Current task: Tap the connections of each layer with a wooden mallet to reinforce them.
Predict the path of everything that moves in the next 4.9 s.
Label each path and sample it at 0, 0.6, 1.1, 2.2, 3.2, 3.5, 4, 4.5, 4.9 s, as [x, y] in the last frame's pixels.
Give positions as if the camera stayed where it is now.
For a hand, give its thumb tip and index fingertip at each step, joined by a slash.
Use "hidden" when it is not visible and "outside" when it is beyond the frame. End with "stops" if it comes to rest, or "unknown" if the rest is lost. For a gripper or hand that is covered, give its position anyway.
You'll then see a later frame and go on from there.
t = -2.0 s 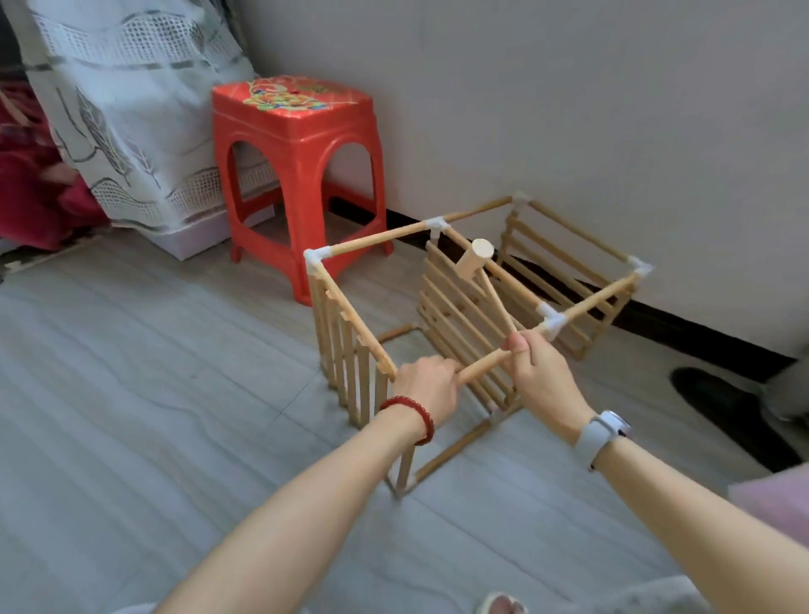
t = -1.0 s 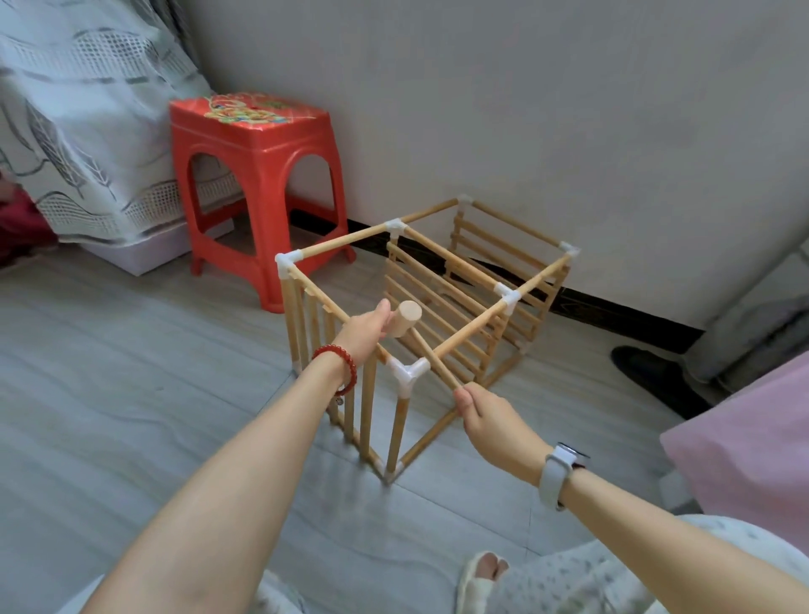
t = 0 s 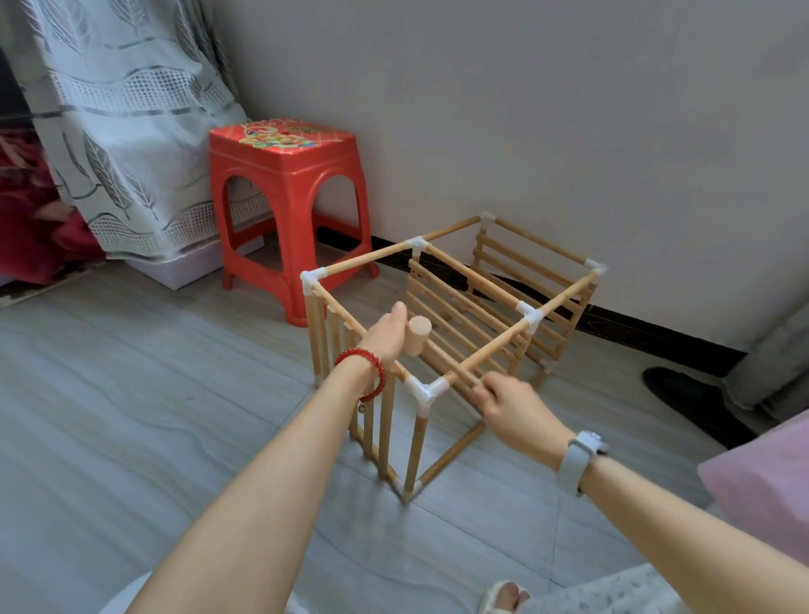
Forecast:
small wooden mallet: [437, 354] [444, 398] [336, 229] [241, 312] [227, 349] [293, 317] [316, 337] [326, 336] [329, 347]
left hand: [398, 301]/[400, 326] [366, 343]/[366, 348] [316, 313]/[308, 308] [224, 421]/[213, 412] [174, 317]/[198, 331] [244, 279]/[272, 288] [286, 286]/[295, 326] [311, 283]/[311, 311] [298, 300]/[310, 333]
right hand: [469, 382]/[470, 398] [474, 430]/[476, 446] [365, 248]/[367, 259] [257, 324]/[262, 335] [258, 361]/[253, 359] [326, 339]/[314, 335] [362, 338]/[354, 350] [356, 353]/[337, 361] [361, 343]/[361, 357]

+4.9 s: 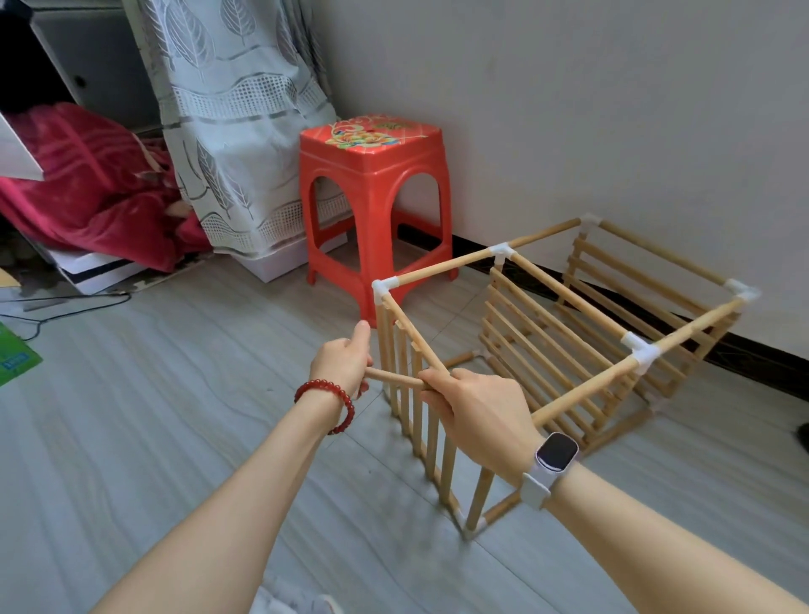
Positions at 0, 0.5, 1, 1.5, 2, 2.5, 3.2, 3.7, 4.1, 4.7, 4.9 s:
three-layer wooden shelf: [544, 354] [544, 354] [544, 354] [546, 349] [496, 324] [460, 329] [494, 386] [491, 387] [490, 395] stops
small wooden mallet: [388, 377] [389, 320] [387, 221] [416, 252] [482, 171] [539, 253] [742, 459] outside outside outside [659, 549]
left hand: [360, 320]/[370, 358] [352, 283]/[368, 301] [349, 309]/[345, 306] [396, 280]/[392, 297] [373, 194]/[368, 218] [498, 342]/[475, 348] [528, 497]/[540, 436] [491, 477]/[516, 418] [498, 484]/[515, 422] stops
right hand: [422, 380]/[423, 392] [420, 331]/[420, 336] [416, 257]/[413, 261] [432, 282]/[428, 290] [479, 215]/[468, 218] [535, 306]/[520, 307] [800, 543]/[774, 552] outside [747, 605]/outside outside outside

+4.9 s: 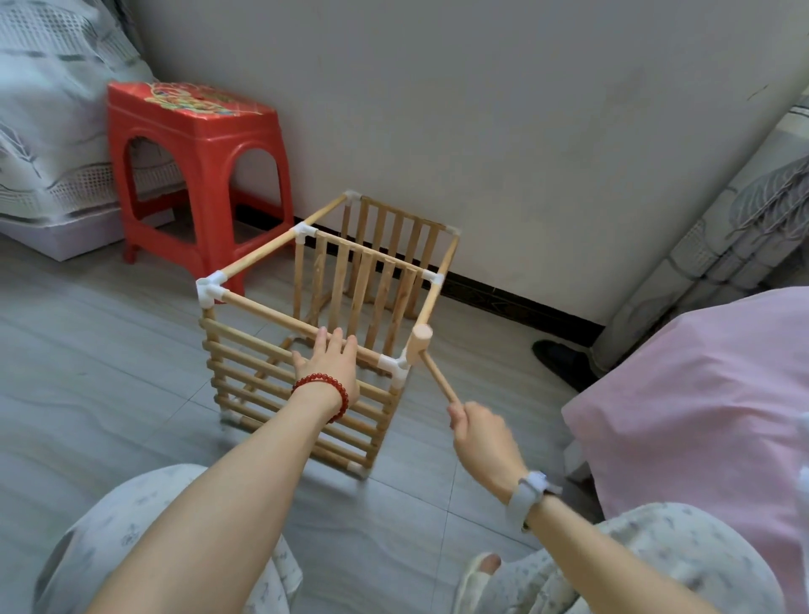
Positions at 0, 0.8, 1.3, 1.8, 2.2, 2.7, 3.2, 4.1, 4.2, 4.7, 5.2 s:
three-layer wooden shelf: [332, 323] [333, 324] [333, 326] [335, 325] [334, 322] [334, 320] [334, 320] [343, 305] [362, 304] [383, 317] [374, 327]
small wooden mallet: [431, 365] [488, 270] [423, 361] [481, 301] [424, 368] [425, 328] [321, 319] [337, 289] [373, 294] [511, 280] [448, 386]
left hand: [342, 370]/[351, 328] [341, 371]/[352, 328] [337, 374]/[354, 330] [336, 363]/[352, 333] [338, 358]/[352, 333] [355, 326]/[364, 336] [286, 270]/[302, 276] [256, 305]/[264, 309] [286, 331]/[293, 325] [359, 357]/[388, 327] [345, 365]/[384, 325]
right hand: [451, 401]/[454, 426] [483, 341]/[479, 365] [443, 394]/[448, 420] [471, 364]/[464, 389] [443, 394]/[443, 421] [440, 376]/[437, 407] [355, 337]/[360, 339] [358, 316]/[361, 328] [395, 319]/[398, 332] [494, 335]/[487, 340] [467, 426]/[466, 446]

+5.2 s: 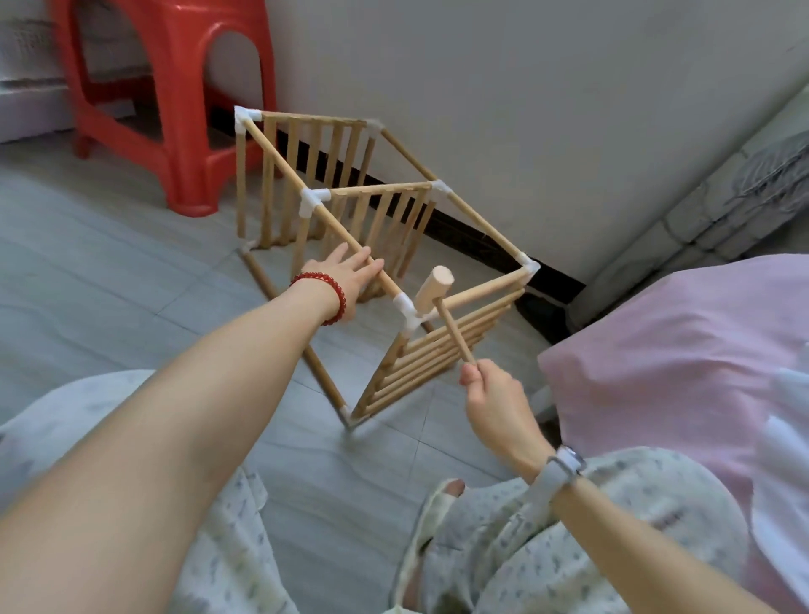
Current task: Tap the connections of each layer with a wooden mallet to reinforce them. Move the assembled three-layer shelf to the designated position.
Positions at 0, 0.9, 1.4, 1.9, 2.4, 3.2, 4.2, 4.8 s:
three-layer wooden shelf: [367, 253] [370, 254] [364, 257] [366, 257] [367, 260] [379, 275] stops
small wooden mallet: [446, 317] [442, 324] [558, 191] [450, 316] [474, 244] [342, 189] outside [180, 11]
left hand: [335, 288]/[380, 250] [346, 297]/[395, 264] [344, 297]/[392, 265] [352, 294]/[394, 265] [363, 286]/[387, 266] [257, 193]/[268, 197] outside outside
right hand: [462, 357]/[458, 377] [456, 362]/[448, 388] [530, 275]/[514, 298] [459, 359]/[452, 388] [477, 291]/[466, 318] [357, 178]/[350, 190] outside outside

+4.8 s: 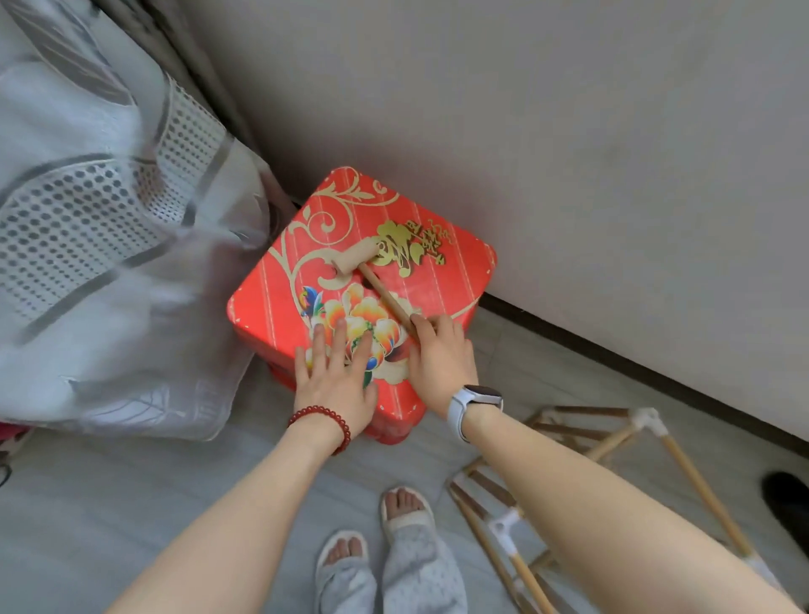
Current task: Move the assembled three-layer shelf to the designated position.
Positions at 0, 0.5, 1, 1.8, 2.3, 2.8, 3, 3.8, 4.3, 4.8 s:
three-layer wooden shelf: [607, 525] [664, 600] outside [590, 577] [562, 566] outside outside hidden hidden hidden
left hand: [374, 374]/[365, 325] [427, 438]/[430, 388] [420, 458]/[435, 392] [625, 585]/[612, 498] [750, 613]/[707, 564] outside unknown
right hand: [418, 343]/[416, 309] [547, 494]/[579, 494] [561, 533]/[575, 536] outside outside unknown

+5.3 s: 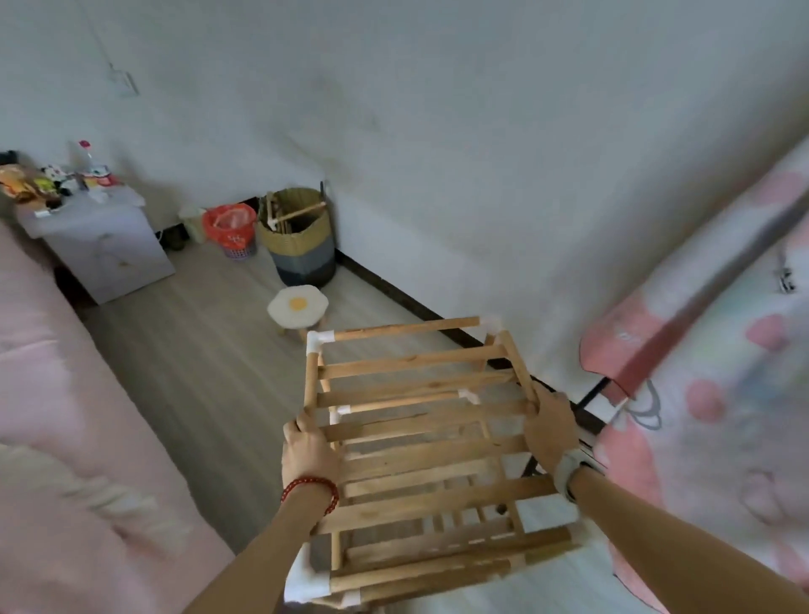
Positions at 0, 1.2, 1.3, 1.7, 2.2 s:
three-layer wooden shelf: [427, 449] [411, 227] [408, 226] [408, 240] [406, 248]
left hand: [321, 442]/[306, 423] [370, 205]/[370, 203] [371, 206]/[373, 203] [377, 221]/[380, 219] [380, 231]/[383, 228]
right hand: [537, 402]/[528, 389] [463, 232]/[466, 236] [458, 235]/[460, 239] [446, 255]/[450, 258] [440, 264]/[445, 265]

